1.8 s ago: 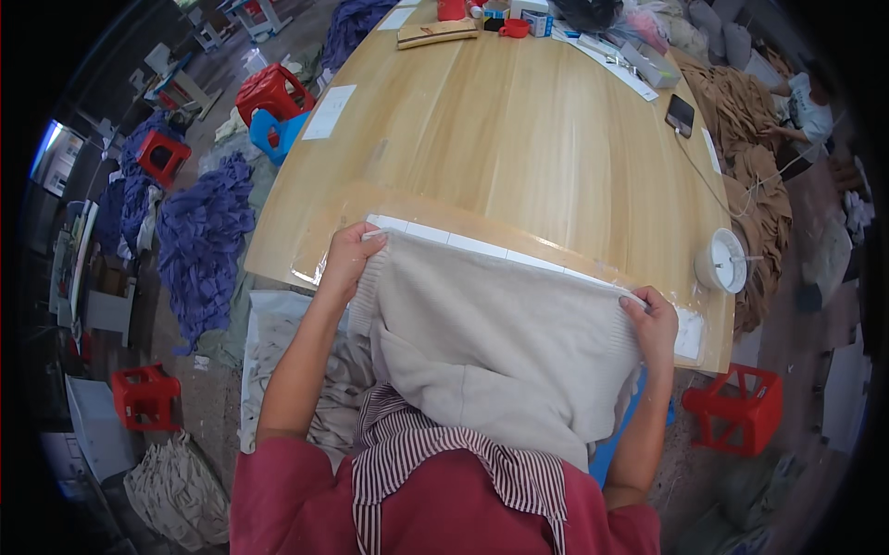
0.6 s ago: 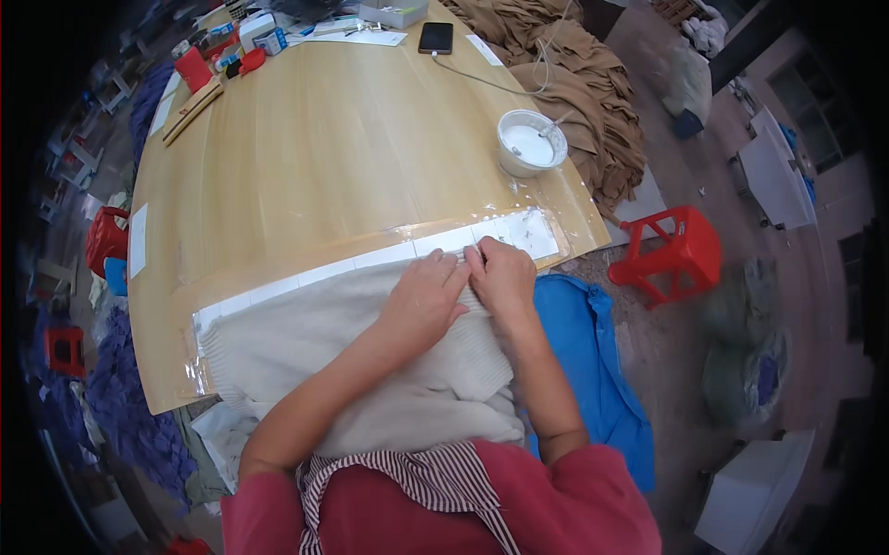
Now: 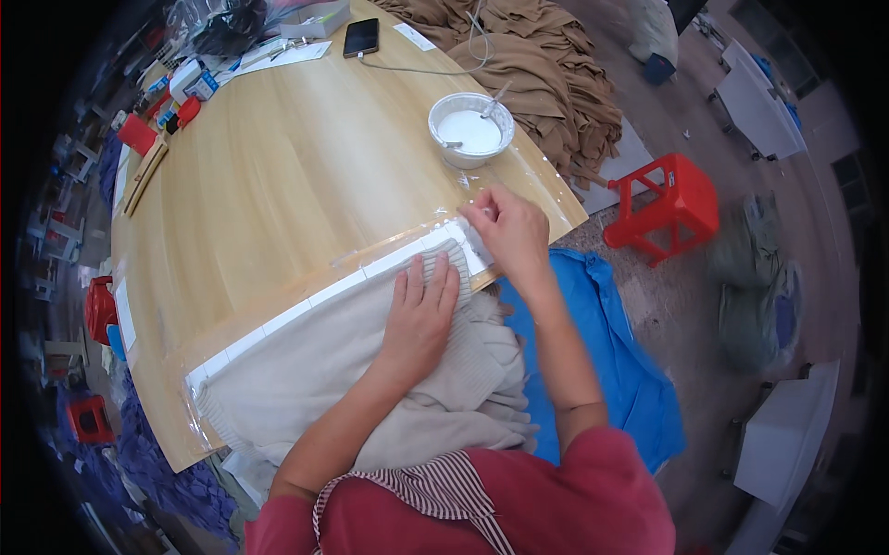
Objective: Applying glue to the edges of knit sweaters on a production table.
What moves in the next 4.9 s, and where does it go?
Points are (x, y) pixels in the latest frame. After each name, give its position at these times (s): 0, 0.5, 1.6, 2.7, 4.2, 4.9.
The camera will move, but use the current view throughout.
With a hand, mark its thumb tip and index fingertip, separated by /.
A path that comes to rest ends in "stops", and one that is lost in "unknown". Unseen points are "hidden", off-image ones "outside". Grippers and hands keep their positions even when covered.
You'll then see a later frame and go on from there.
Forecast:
cream knit sweater: (354, 361) (358, 363) (347, 370) (356, 366) (340, 377) (359, 373)
thin glue applicator stick: (451, 144) (475, 133) (429, 269) (288, 335) (295, 369) (435, 125)
left hand: (442, 311)/(454, 270) (437, 310)/(453, 269) (463, 307)/(466, 269) (477, 286)/(477, 255) (477, 285)/(476, 253) (282, 447)/(271, 433)
right hand: (461, 218)/(480, 217) (473, 126)/(481, 129) (425, 262)/(421, 269) (285, 339)/(287, 337) (314, 371)/(292, 371) (435, 137)/(444, 110)

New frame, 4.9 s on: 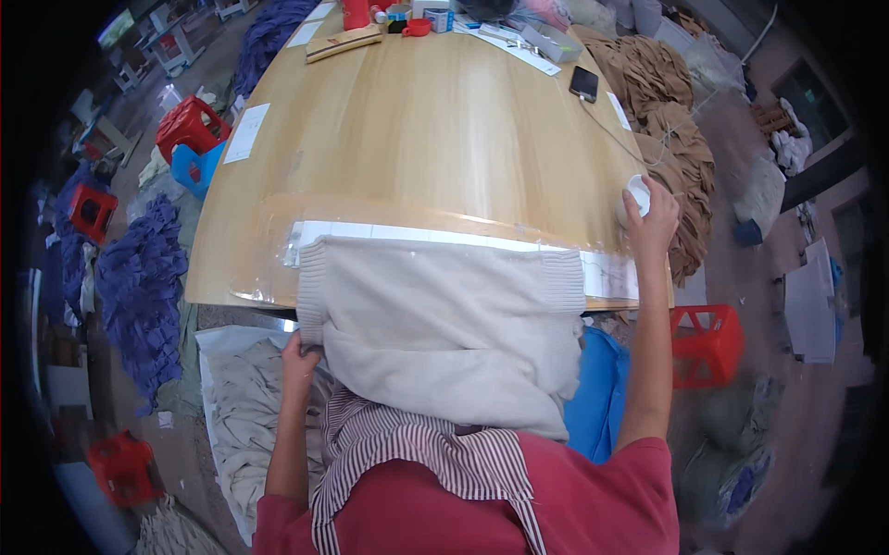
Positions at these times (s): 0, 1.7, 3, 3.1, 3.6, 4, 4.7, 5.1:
cream knit sweater: (442, 326) (467, 135) (452, 128) (453, 127) (458, 125) (466, 144) (452, 158) (466, 158)
thin glue applicator stick: (640, 191) (649, 211) stops
left hand: (320, 346)/(319, 328) (398, 145)/(391, 156) (335, 244)/(330, 244) (334, 244)/(330, 243) (343, 156)/(330, 154) (331, 179)/(329, 172) (319, 233)/(314, 218) (321, 236)/(314, 213)
right hand: (635, 198)/(649, 186) (461, 281)/(466, 230) (522, 247)/(526, 220) (520, 247)/(524, 220) (526, 252)/(526, 239) (580, 261)/(573, 254) (575, 277)/(567, 267) (579, 281)/(573, 270)

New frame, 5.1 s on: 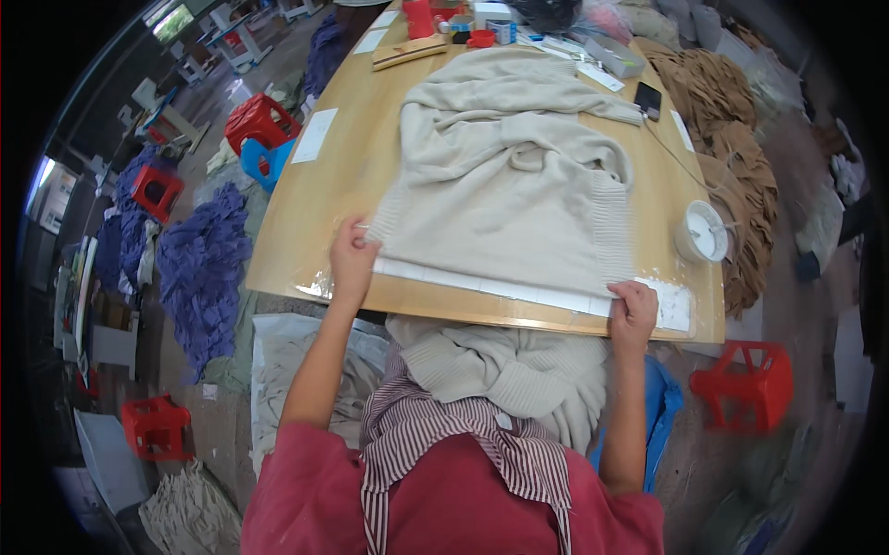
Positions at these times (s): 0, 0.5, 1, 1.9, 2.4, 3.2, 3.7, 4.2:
cream knit sweater: (511, 173) (522, 182) (542, 191) (542, 192) (534, 189) (534, 186) (519, 179) (503, 173)
thin glue applicator stick: (696, 234) (696, 234) (696, 234) (698, 224) (693, 316) (647, 320) (609, 303) (556, 283)
left hand: (371, 244)/(364, 222) (604, 295)/(618, 287) (611, 307)/(626, 297) (603, 325)/(635, 303) (600, 331)/(633, 305) (615, 328)/(638, 303) (623, 345)/(641, 311) (620, 329)/(637, 303)
right hand: (621, 301)/(615, 289) (636, 292)/(634, 285) (642, 309)/(637, 297) (687, 225)/(689, 223) (690, 323)/(695, 313) (649, 334)/(650, 327) (615, 315)/(613, 308) (562, 294)/(559, 286)

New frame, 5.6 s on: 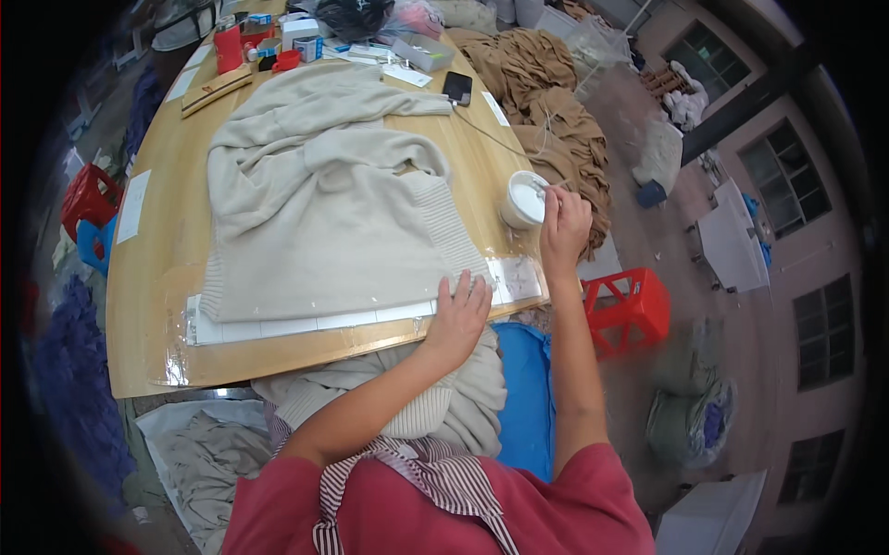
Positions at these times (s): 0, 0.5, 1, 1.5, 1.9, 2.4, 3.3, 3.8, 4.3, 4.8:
cream knit sweater: (333, 197) (346, 198) (348, 200) (341, 196) (306, 200) (129, 142) hidden hidden hidden hidden
cream knit sweater: (438, 395) (438, 395) (438, 395) (438, 395) (438, 395) (438, 395) (438, 395) (438, 395) (438, 395) (379, 387)
thin glue applicator stick: (545, 190) (534, 210) stops
left hand: (477, 320)/(488, 287) (352, 360)/(355, 359) (316, 379)/(316, 381) (192, 267)/(191, 256) (238, 183)/(231, 195) unknown
right hand: (542, 197)/(543, 192) (468, 289)/(467, 280) (464, 276)/(464, 274) (578, 335)/(581, 335) (524, 318)/(527, 307) (241, 17)/(187, 56) (262, 380)/(234, 326) (247, 366)/(235, 306) (251, 377)/(232, 320) (444, 423)/(419, 400)

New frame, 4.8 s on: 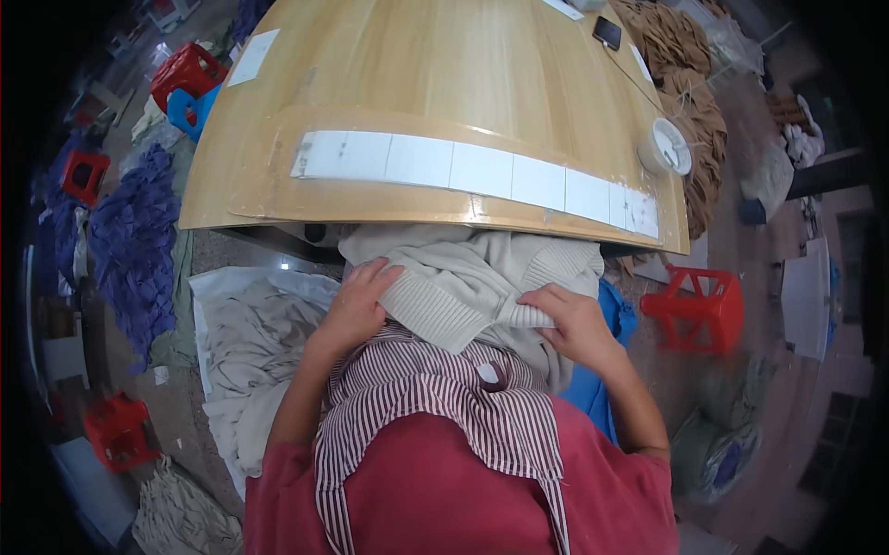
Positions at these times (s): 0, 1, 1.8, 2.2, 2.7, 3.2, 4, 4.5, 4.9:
cream knit sweater: (472, 289) (522, 112) (474, 277) (477, 288) (510, 288) (500, 297) (465, 258) (465, 257) (457, 270)
left hand: (375, 303)/(398, 269) (366, 224)/(370, 187) (382, 169)/(447, 160) (349, 142)/(413, 145) (425, 310)/(425, 274) (336, 346)/(356, 285) (327, 180)/(327, 176) (329, 162)/(333, 160) (325, 157)/(319, 138)

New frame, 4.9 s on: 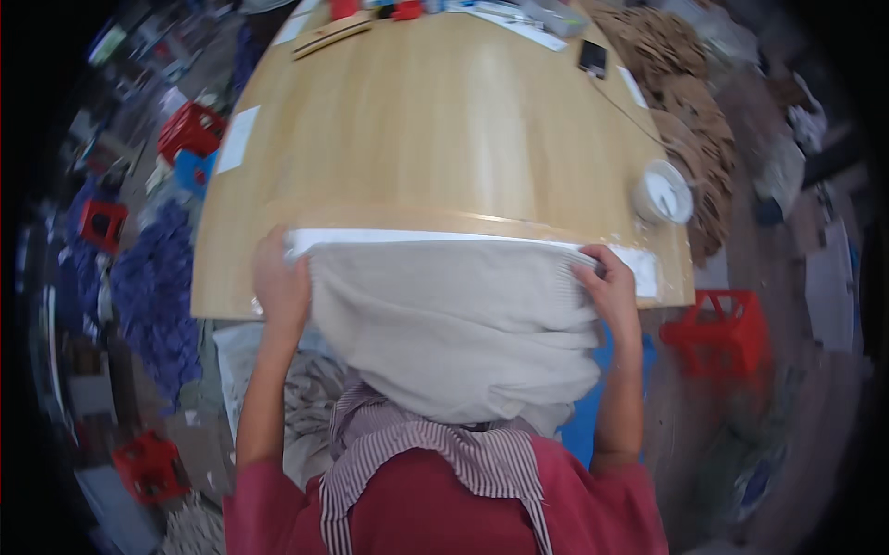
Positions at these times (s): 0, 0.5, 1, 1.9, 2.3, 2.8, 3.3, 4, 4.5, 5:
cream knit sweater: (456, 326) (461, 331) (471, 313) (469, 310) (466, 319) (454, 324) (435, 319) (439, 315) (445, 319) (445, 328)
thin glue applicator stick: (664, 205) (664, 205) (664, 205) (694, 201) (648, 274) (624, 271) (568, 255) (435, 239) (370, 244) (685, 179)
left hand: (298, 251)/(289, 233) (538, 347)/(562, 302) (566, 327)/(587, 295) (563, 323)/(602, 284) (568, 320)/(604, 287) (577, 315)/(605, 284) (565, 304)/(571, 280) (603, 316)/(613, 282) (609, 319)/(617, 282) (353, 347)/(342, 333)
right hand: (578, 268)/(584, 257) (599, 278)/(603, 288) (634, 242)/(649, 243) (690, 192)/(685, 191) (661, 273)/(647, 272) (629, 267)/(618, 270) (558, 248)/(553, 254) (436, 236)/(437, 239) (374, 243)/(375, 242) (698, 177)/(697, 175)

